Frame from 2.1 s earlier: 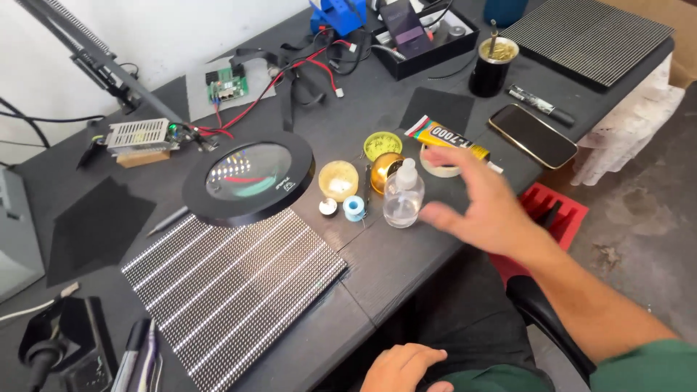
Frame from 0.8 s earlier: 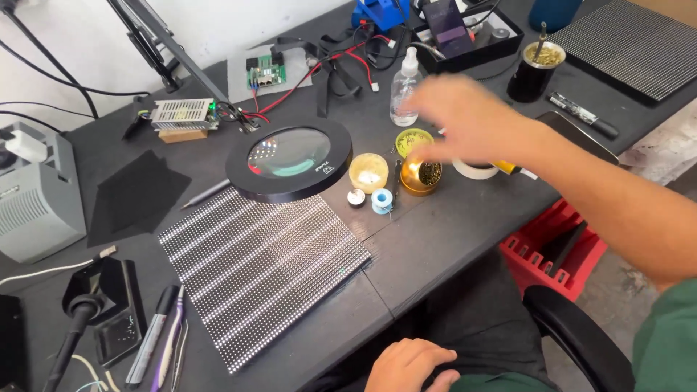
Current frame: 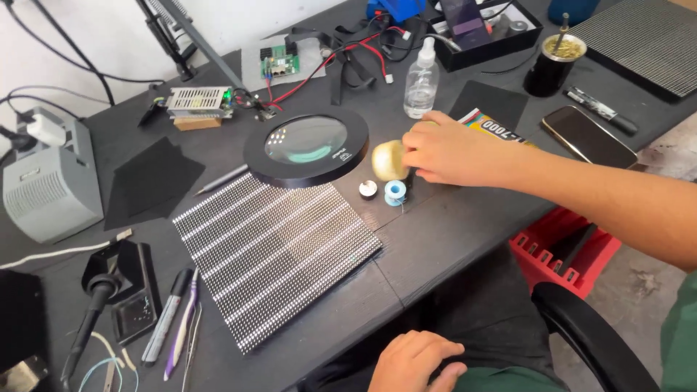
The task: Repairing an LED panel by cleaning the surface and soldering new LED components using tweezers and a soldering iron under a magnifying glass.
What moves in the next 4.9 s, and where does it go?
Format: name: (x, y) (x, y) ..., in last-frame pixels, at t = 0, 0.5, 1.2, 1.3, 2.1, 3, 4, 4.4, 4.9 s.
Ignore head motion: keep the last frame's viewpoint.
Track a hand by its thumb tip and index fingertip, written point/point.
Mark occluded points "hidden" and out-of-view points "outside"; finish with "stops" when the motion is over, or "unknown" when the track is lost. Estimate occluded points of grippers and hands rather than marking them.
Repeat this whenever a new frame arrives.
black curved tweezers: (409, 174) (409, 174) (409, 174) (409, 174) hidden (398, 255) (357, 258) stops
left hand: (465, 365)/(460, 351) (463, 365)/(459, 350) (460, 359)/(457, 347) (461, 358)/(458, 346) (459, 368)/(457, 354) (317, 288)/(311, 279) (298, 278)/(302, 276) (300, 279)/(304, 279) (302, 281)/(307, 279)
right hand: (420, 169)/(419, 169) (404, 175)/(397, 163) (470, 106)/(499, 103) (485, 100)/(505, 99) (415, 184)/(411, 186) (401, 274)/(393, 253) (346, 259)/(351, 253) stops

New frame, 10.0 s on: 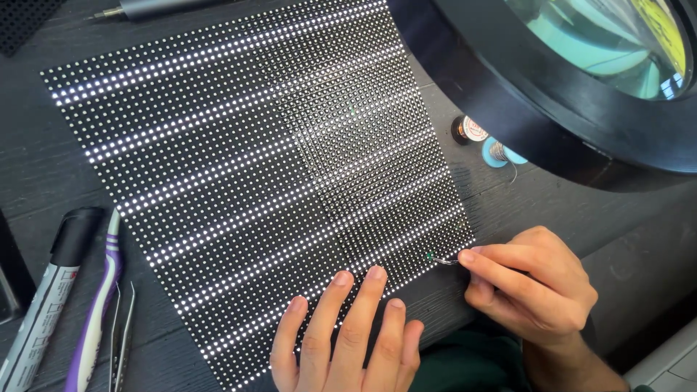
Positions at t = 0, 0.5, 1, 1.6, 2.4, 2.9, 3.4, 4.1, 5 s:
black curved tweezers: (473, 265) (474, 265) (475, 264) (476, 265) (485, 273) (501, 291) (490, 282) (489, 277) (484, 274)
silver curved tweezers: (122, 341) (122, 341) (122, 341) (122, 341) (94, 370) (175, 360) (364, 263) (369, 283) (371, 284)
left hand: (416, 330)/(395, 303) (417, 327)/(397, 303) (420, 327)/(399, 301) (422, 328)/(401, 302) outside outside (408, 265)/(405, 274) (407, 276)/(405, 287) (407, 275)/(405, 285)
right hand: (468, 268)/(467, 255) (470, 273)/(469, 255) (470, 273)/(469, 255) (471, 274)/(470, 257) (471, 274)/(475, 254) (494, 274)/(489, 275) (481, 271)/(481, 267) (479, 268)/(475, 263) (476, 266)/(472, 262)

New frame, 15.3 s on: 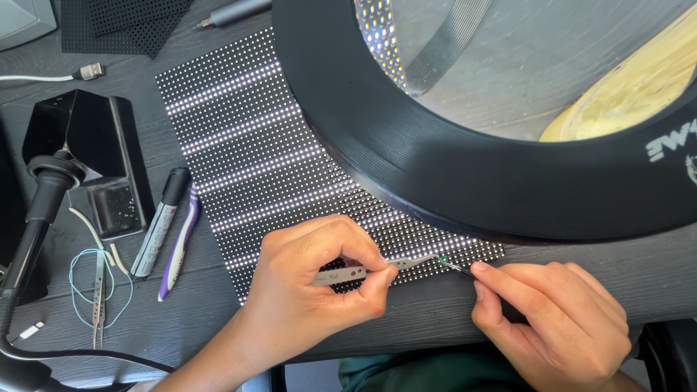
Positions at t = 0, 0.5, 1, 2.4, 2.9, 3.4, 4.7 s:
black curved tweezers: (487, 282) (487, 282) (502, 289) (586, 254) stops
silver curved tweezers: (372, 269) (373, 269) (371, 260) (355, 189) stops
right hand: (486, 271)/(478, 271) (486, 271)/(479, 271) (498, 278)/(496, 271) outside outside outside outside

